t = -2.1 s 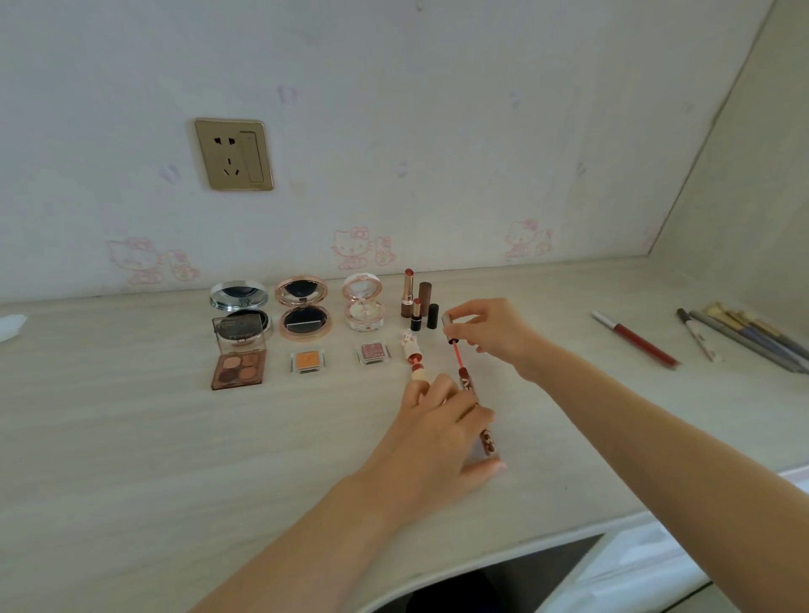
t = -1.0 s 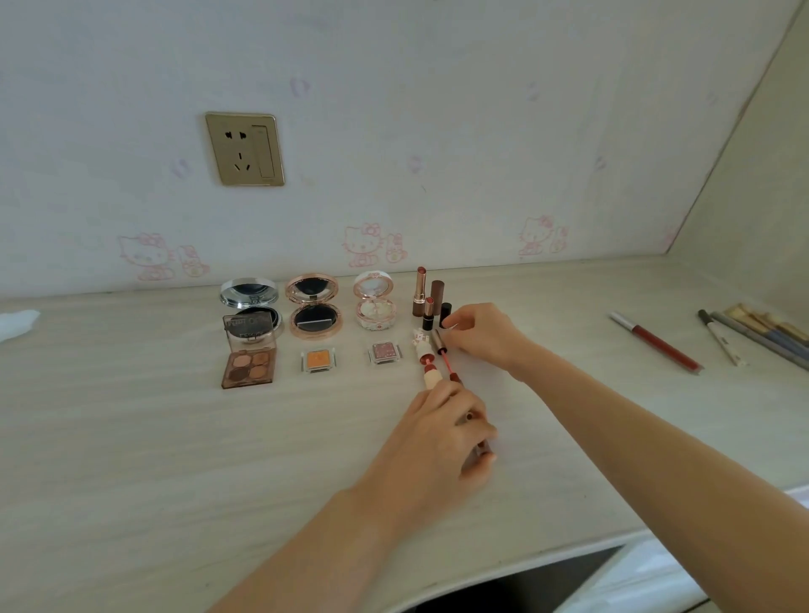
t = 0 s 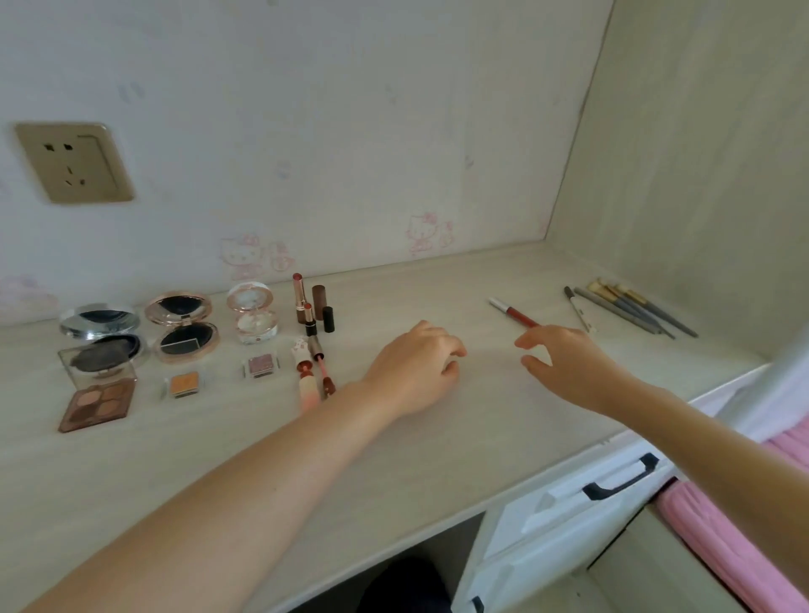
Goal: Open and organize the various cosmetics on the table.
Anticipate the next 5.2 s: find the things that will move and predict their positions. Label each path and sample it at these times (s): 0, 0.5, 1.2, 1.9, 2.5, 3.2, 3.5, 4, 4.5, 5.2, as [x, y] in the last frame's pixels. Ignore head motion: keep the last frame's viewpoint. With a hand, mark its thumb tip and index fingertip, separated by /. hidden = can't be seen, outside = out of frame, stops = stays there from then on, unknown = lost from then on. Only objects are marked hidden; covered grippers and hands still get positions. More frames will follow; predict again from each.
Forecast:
red Colorkey lip gloss with silver cap: [521, 317] [521, 317] [520, 304] [395, 313] [210, 372] [158, 409] [172, 431] stops
left hand: [453, 356]/[465, 345] [491, 317]/[485, 297] [492, 290]/[480, 266] [367, 292]/[347, 277] [199, 350]/[206, 345] [181, 415]/[180, 396] [176, 444]/[179, 413] [168, 439]/[182, 428] [162, 442]/[174, 419] [165, 443]/[173, 420]
right hand: [521, 356]/[514, 341] [553, 325]/[553, 311] [539, 315]/[534, 309] [425, 335]/[417, 329] [242, 416]/[245, 396] [226, 392]/[232, 374] [216, 401]/[219, 398] [225, 397]/[234, 389] [227, 414]/[227, 390] [229, 415]/[235, 384]

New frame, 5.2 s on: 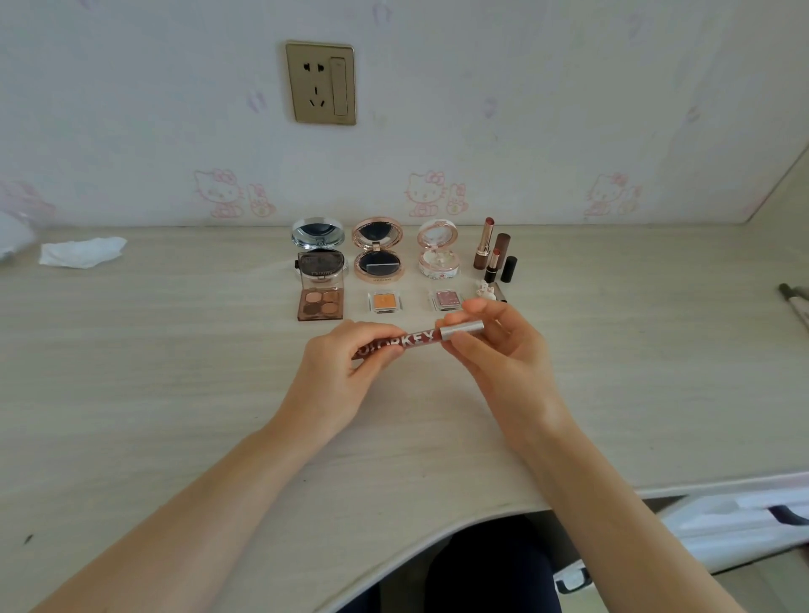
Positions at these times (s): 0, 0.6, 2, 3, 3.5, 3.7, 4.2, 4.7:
red Colorkey lip gloss with silver cap: [416, 337] [418, 337] [535, 323] [543, 330] [528, 331] stops
left hand: [397, 348]/[403, 330] [400, 347]/[407, 330] [539, 390]/[555, 352] [585, 399]/[579, 359] [580, 392]/[569, 356] [579, 389]/[568, 353] [577, 393]/[566, 361] [576, 395]/[568, 361]
right hand: [452, 337]/[459, 311] [450, 327]/[448, 320] [558, 258]/[560, 237] [533, 282]/[528, 271] [512, 286]/[514, 282] [506, 287]/[509, 283] [506, 291]/[508, 286] [547, 289]/[539, 280]

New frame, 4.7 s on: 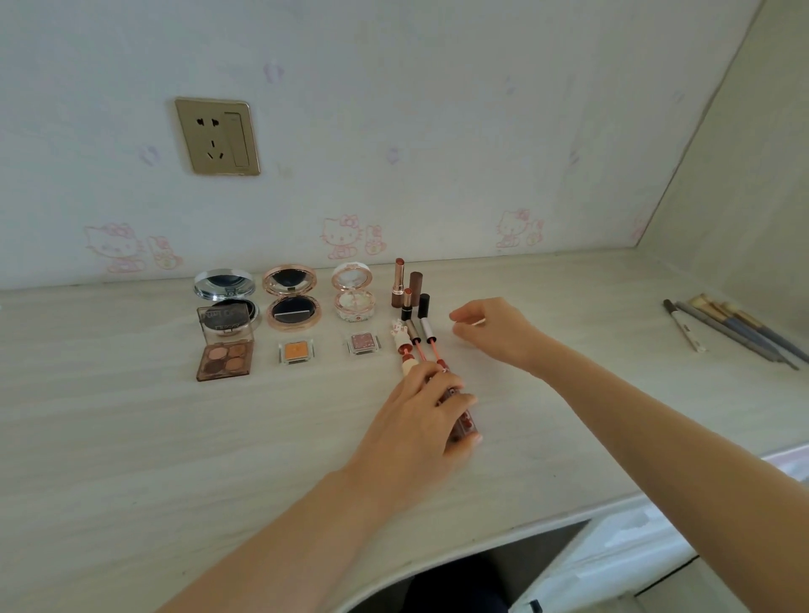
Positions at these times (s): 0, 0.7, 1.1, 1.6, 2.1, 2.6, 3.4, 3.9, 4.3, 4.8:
white eyeliner pen: [685, 326] [685, 326] [685, 326] [685, 326] [675, 325] [661, 335] [554, 362] [391, 355] [337, 337] [318, 380]
dark gray eyeliner cap: [669, 306] [669, 306] [669, 306] [669, 306] [651, 313] [631, 320] [504, 339] [356, 322] [323, 289] [356, 361]
left hand: [482, 430]/[475, 395] [561, 393]/[557, 371] [642, 365]/[641, 361] [667, 317]/[671, 309] [650, 305]/[672, 304] [626, 317]/[630, 321] [513, 348]/[523, 343] [366, 319]/[372, 326] [336, 347]/[342, 327] [315, 388]/[327, 376]
right hand: [456, 324]/[451, 315] [617, 399]/[606, 371] [719, 397]/[707, 373] [709, 345]/[716, 352] [700, 333]/[698, 339] [691, 341]/[689, 343] [610, 385]/[585, 372] [429, 400]/[419, 389] [350, 395]/[354, 391] [360, 391]/[352, 375]

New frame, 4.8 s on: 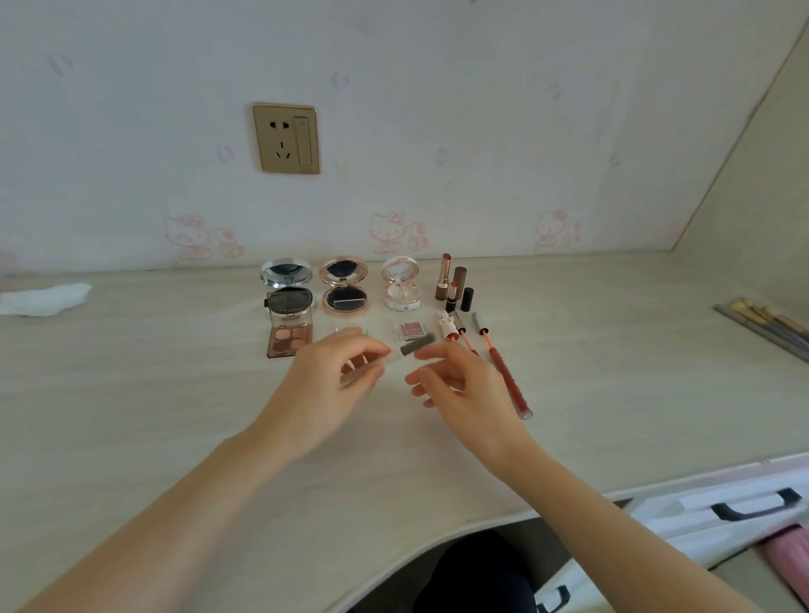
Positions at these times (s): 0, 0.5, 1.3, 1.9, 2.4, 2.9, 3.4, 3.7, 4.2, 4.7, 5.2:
white eyeliner pen: [383, 359] [394, 393] [395, 404] [374, 398] [356, 370] [482, 361] [550, 378] [552, 358] [545, 370] [507, 338] [504, 334]
dark gray eyeliner cap: [417, 344] [410, 390] [402, 403] [403, 396] [449, 372] [542, 357] [586, 379] [578, 382] [570, 382] [529, 356] [512, 345]
left hand: [380, 366]/[391, 355] [385, 400]/[390, 393] [404, 408]/[387, 398] [405, 418]/[366, 393] [349, 381]/[360, 365] [494, 362]/[498, 369] [567, 367]/[556, 360] [569, 370]/[561, 360] [549, 400]/[555, 391] [544, 381]/[530, 363] [535, 368]/[524, 354]
right hand: [420, 371]/[412, 356] [419, 389]/[411, 379] [413, 398]/[408, 393] [421, 395]/[417, 383] [458, 378]/[454, 362] [542, 367]/[541, 350] [590, 382]/[596, 397] [584, 390]/[587, 382] [590, 387]/[569, 372] [542, 358]/[529, 346] [526, 349]/[514, 336]

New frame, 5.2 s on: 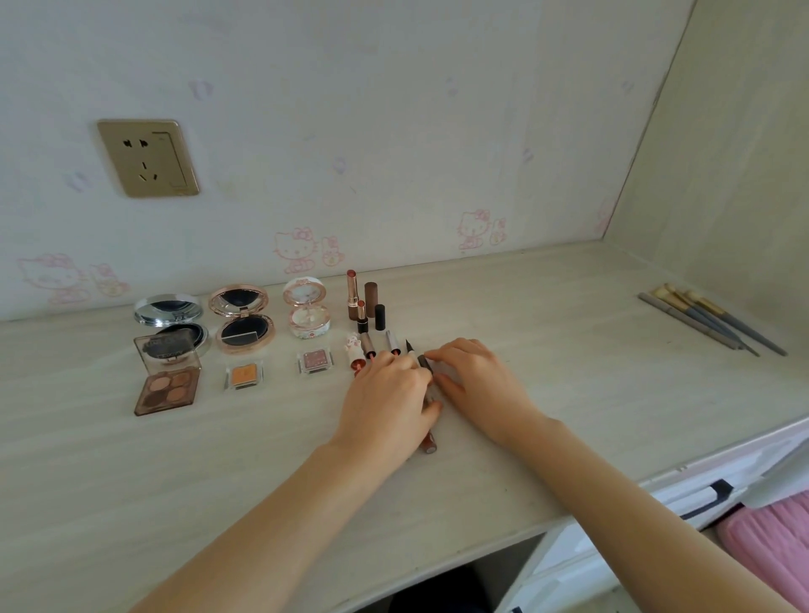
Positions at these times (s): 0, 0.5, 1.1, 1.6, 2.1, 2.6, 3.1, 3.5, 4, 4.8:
gray eyebrow pencil: [688, 321] [688, 321] [688, 321] [692, 321] [684, 335] [613, 313] [419, 360] [290, 423] [267, 432] [250, 441]
light gray eyebrow pencil cap: hidden hidden hidden hidden [718, 343] [661, 317] [474, 357] [328, 407] [293, 429] [296, 427]
left hand: [443, 391]/[434, 374] [466, 367]/[464, 358] [621, 333]/[630, 324] [664, 314]/[676, 293] [649, 316]/[654, 318] [569, 311]/[585, 307] [394, 375]/[400, 362] [292, 437]/[288, 431] [266, 436]/[244, 439] [270, 459]/[228, 459]
right hand: [438, 367]/[427, 354] [510, 367]/[497, 344] [699, 358]/[685, 340] [724, 331]/[720, 329] [714, 338]/[711, 334] [663, 320]/[653, 314] [479, 353]/[468, 356] [329, 402]/[320, 403] [298, 427]/[295, 428] [312, 437]/[299, 420]

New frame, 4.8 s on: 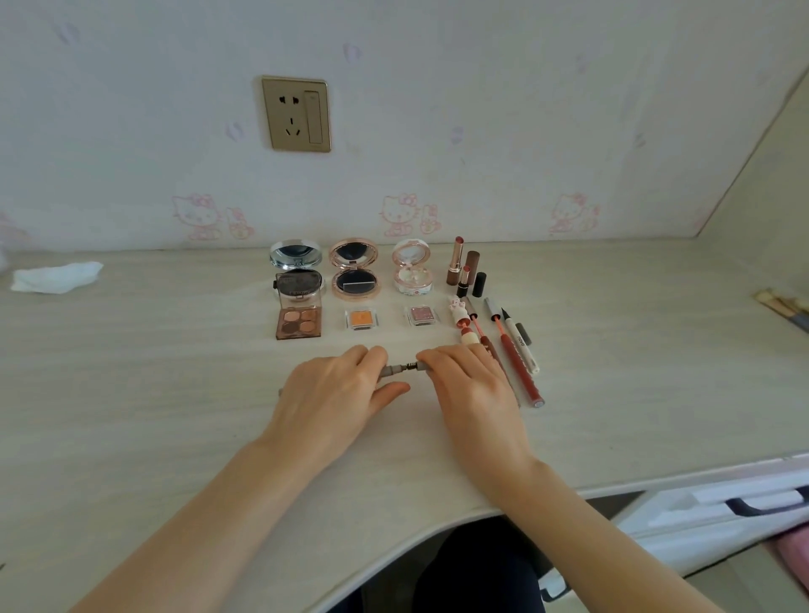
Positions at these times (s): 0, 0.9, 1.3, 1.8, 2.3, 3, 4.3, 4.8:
gray eyebrow pencil: [386, 370] [407, 356] [520, 345] [573, 387] [565, 361] [532, 327] [532, 338] [532, 338]
light gray eyebrow pencil cap: [422, 365] [478, 349] [575, 344] [597, 361] [600, 371] [551, 341] stops
left hand: [408, 386]/[369, 381] [423, 349]/[417, 337] [535, 332]/[542, 326] [591, 356]/[569, 357] [588, 404]/[573, 382] [559, 366]/[544, 356] [667, 336]/[658, 331] [771, 324]/[756, 325]
right hand: [435, 377]/[426, 360] [471, 361]/[475, 333] [575, 351]/[571, 337] [604, 359]/[595, 363] [618, 377]/[592, 355] [569, 342]/[548, 330] [732, 358]/[715, 337] outside

